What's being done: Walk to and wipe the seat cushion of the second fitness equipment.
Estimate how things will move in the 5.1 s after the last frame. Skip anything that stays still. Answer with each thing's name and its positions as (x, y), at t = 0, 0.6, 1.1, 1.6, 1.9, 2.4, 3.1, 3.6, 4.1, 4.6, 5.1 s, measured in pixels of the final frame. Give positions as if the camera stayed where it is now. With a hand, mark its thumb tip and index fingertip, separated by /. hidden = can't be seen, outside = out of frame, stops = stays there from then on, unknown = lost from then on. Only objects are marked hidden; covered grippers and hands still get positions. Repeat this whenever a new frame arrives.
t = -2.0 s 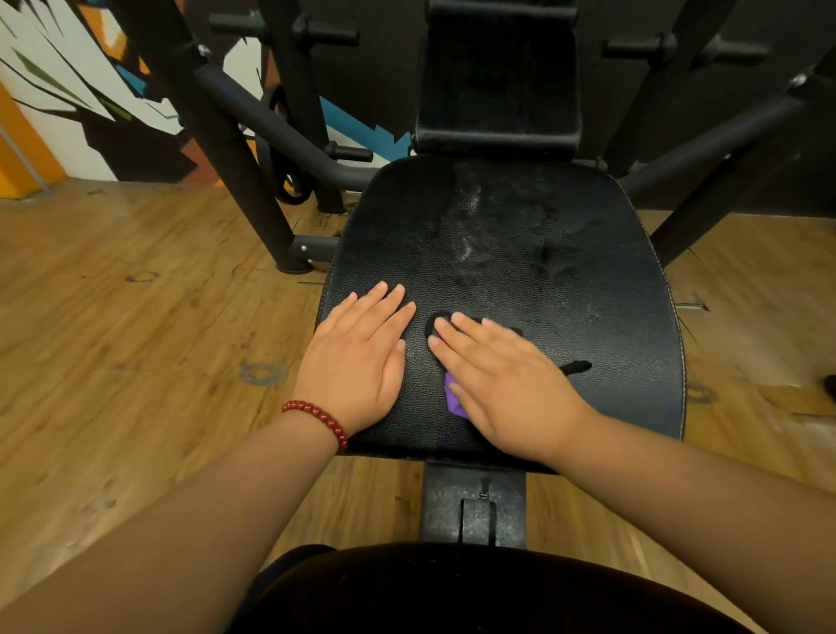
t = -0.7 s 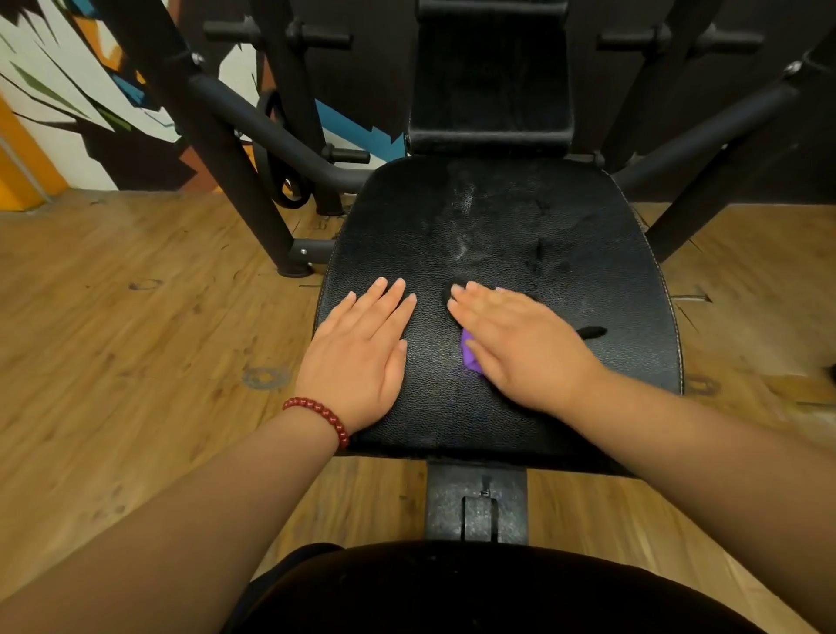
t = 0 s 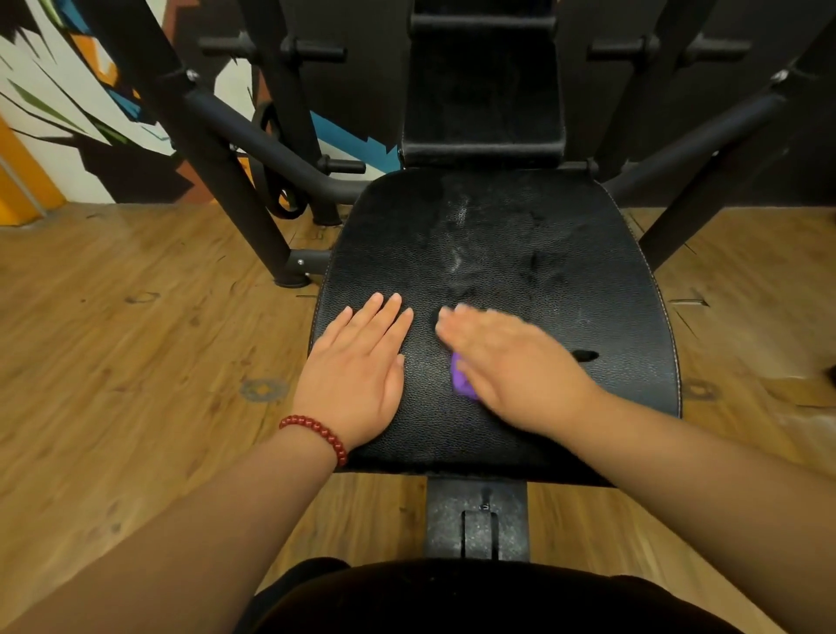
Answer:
purple and black cleaning cloth: (462, 375) (461, 321) (460, 320) (461, 344) (460, 286) (463, 275) (476, 292) (477, 261) (464, 225) (455, 227) (462, 218)
left hand: (397, 353)/(399, 318) (420, 305)/(411, 253) (414, 304)/(412, 253) (413, 305)/(412, 254) (413, 304)/(414, 254) (422, 288)/(414, 244) (430, 236)/(424, 191) (430, 235)/(425, 189) (435, 223)/(420, 177) stops
right hand: (464, 360)/(446, 327) (457, 308)/(440, 279) (456, 306)/(437, 276) (456, 332)/(434, 306) (453, 264)/(434, 231) (455, 256)/(435, 220) (469, 277)/(439, 244) (470, 243)/(440, 213) (460, 211)/(439, 178) (451, 212)/(425, 181) (455, 199)/(429, 170)

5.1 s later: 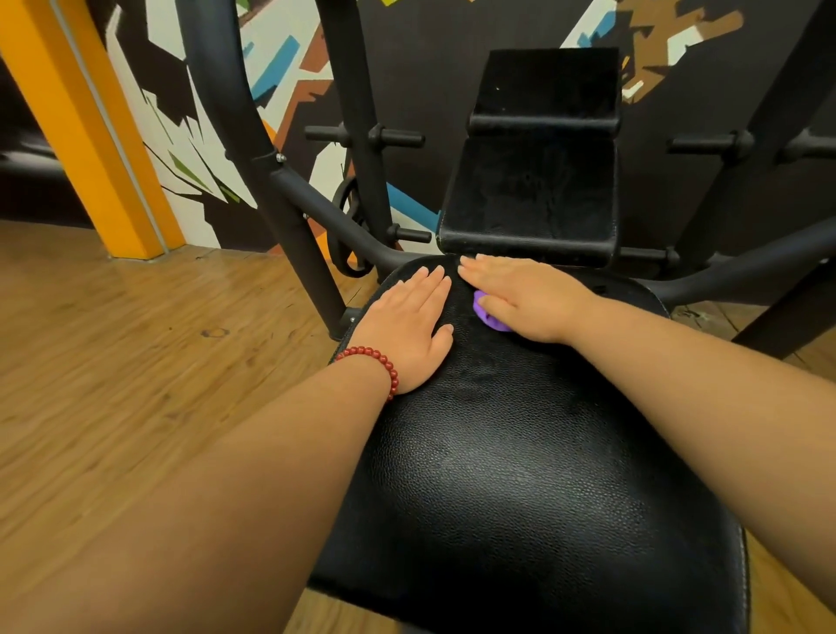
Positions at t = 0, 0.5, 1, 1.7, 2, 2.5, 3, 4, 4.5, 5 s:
purple and black cleaning cloth: (487, 311) (492, 310) (536, 317) (544, 346) (532, 330) (538, 354) (536, 372) (539, 406) (538, 417) (531, 447)
left hand: (452, 318)/(447, 267) (450, 318)/(452, 267) (502, 325)/(482, 278) (506, 332)/(496, 278) (503, 338)/(496, 282) (501, 345)/(495, 292) (497, 347)/(495, 296) (503, 404)/(497, 339) (502, 410)/(496, 344) (491, 436)/(488, 374)
right hand: (481, 292)/(458, 259) (485, 292)/(466, 256) (530, 299)/(506, 261) (539, 327)/(511, 289) (531, 312)/(513, 270) (536, 336)/(512, 295) (528, 356)/(508, 312) (527, 386)/(513, 332) (525, 404)/(520, 346) (517, 443)/(525, 384)

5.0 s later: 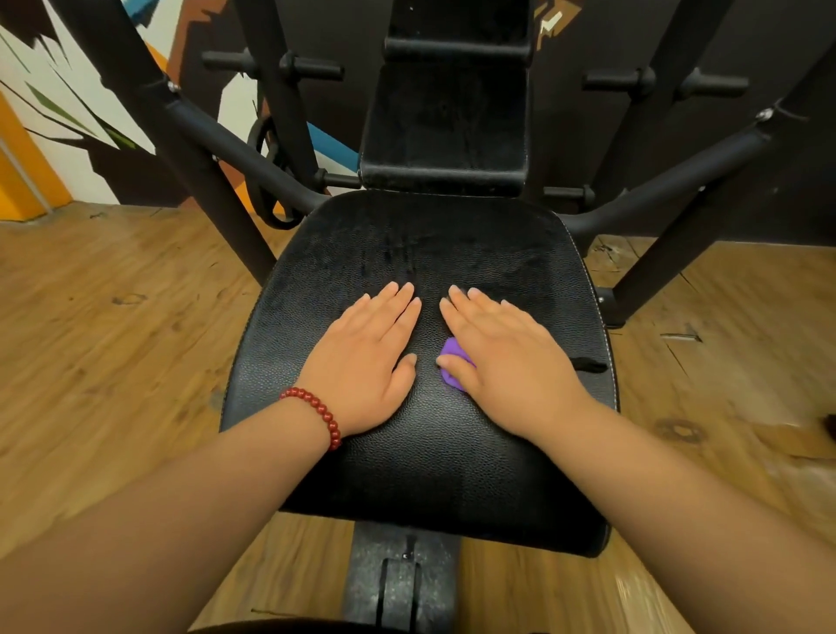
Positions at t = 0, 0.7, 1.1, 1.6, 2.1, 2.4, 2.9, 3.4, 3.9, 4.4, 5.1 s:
purple and black cleaning cloth: (453, 361) (455, 463) (454, 462) (442, 459) (458, 498) (463, 499) (476, 490) (529, 442) (527, 470) (541, 444) (539, 394)
left hand: (417, 353)/(413, 301) (410, 387)/(411, 328) (412, 437)/(418, 353) (413, 436)/(418, 353) (407, 437)/(424, 365) (420, 448)/(434, 369) (435, 447)/(441, 369) (464, 442)/(458, 366) (468, 444)/(461, 364) (487, 433)/(470, 359) (521, 389)/(499, 320)
right hand: (440, 356)/(448, 307) (457, 453)/(451, 392) (456, 452)/(459, 390) (441, 445)/(449, 387) (457, 489)/(452, 424) (459, 489)/(458, 424) (474, 478)/(470, 413) (527, 434)/(550, 381) (531, 465)/(555, 405) (543, 440)/(565, 389) (542, 383)/(554, 337)

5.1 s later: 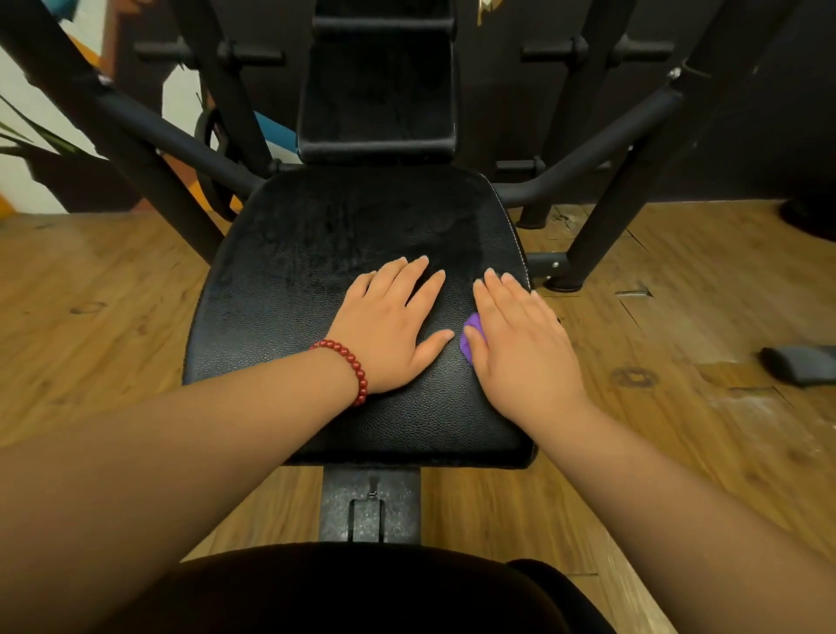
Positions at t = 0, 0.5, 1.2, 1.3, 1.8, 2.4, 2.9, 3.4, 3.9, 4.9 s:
purple and black cleaning cloth: (472, 335) (468, 297) (466, 297) (470, 309) (465, 276) (468, 253) (467, 225) (505, 254) (514, 238) (510, 230)
left hand: (451, 329)/(433, 273) (451, 312)/(434, 257) (450, 309)/(437, 254) (448, 305)/(437, 253) (450, 275)/(440, 227) (451, 236)/(451, 195) (445, 245)/(447, 201) (477, 202)/(461, 174) (477, 217)/(468, 180) (484, 221)/(468, 183)
right hand: (471, 323)/(483, 284) (467, 281)/(477, 239) (466, 286)/(481, 240) (466, 300)/(484, 252) (465, 262)/(481, 235) (472, 242)/(483, 215) (470, 210)/(483, 187) (509, 236)/(517, 215) (509, 215)/(511, 203) (505, 198)/(499, 192)

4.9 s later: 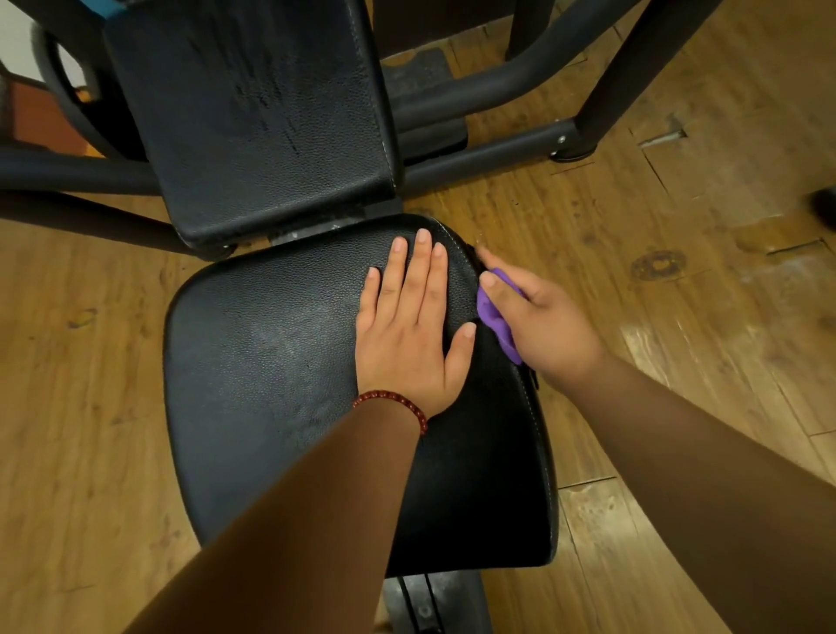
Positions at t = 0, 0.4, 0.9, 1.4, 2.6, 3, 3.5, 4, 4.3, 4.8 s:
purple and black cleaning cloth: (498, 312) (502, 328) (511, 353) (527, 391) (530, 452) (536, 476) (536, 503) (535, 527) (537, 506) (537, 519)
left hand: (462, 315)/(429, 245) (466, 316)/(429, 246) (477, 323)/(432, 248) (483, 349)/(449, 262) (486, 422)/(459, 342) (488, 443)/(479, 355) (486, 442)/(476, 358) (496, 472)/(482, 395) (499, 480)/(484, 407) (496, 483)/(483, 414)
right hand: (484, 271)/(475, 237) (492, 291)/(485, 253) (503, 321)/(488, 303) (523, 361)/(496, 366) (528, 416)/(527, 379) (540, 444)/(531, 400) (546, 474)/(525, 463) (546, 496)/(553, 455) (550, 482)/(558, 437) (549, 494)/(565, 451)

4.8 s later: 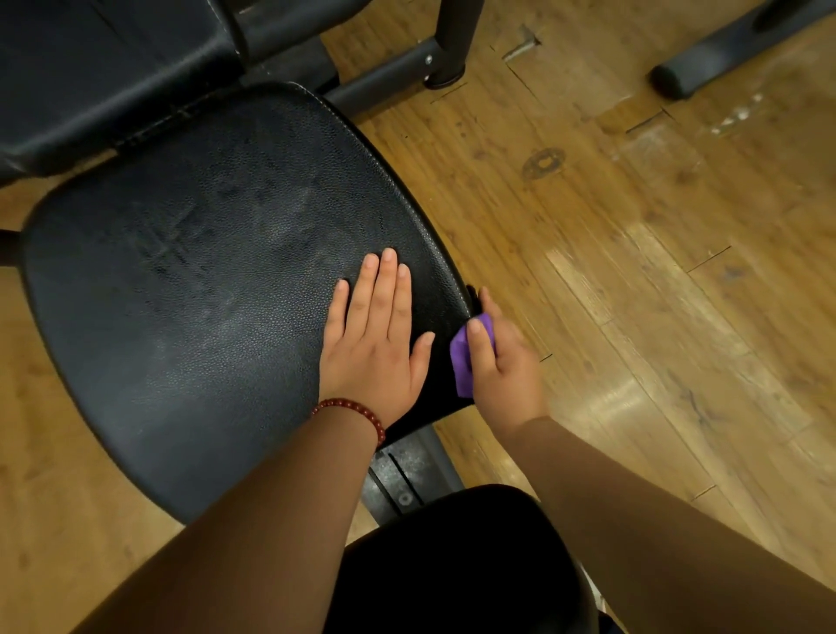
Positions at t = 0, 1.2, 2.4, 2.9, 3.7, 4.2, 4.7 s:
purple and black cleaning cloth: (469, 352) (272, 576) outside outside (23, 306) (46, 313) (34, 277)
left hand: (422, 324)/(391, 261) (107, 629)/(12, 534) outside outside outside outside/(17, 263) outside/(9, 227)
right hand: (472, 322)/(479, 288) (262, 605)/(211, 496) outside outside (38, 267)/(33, 200) stops

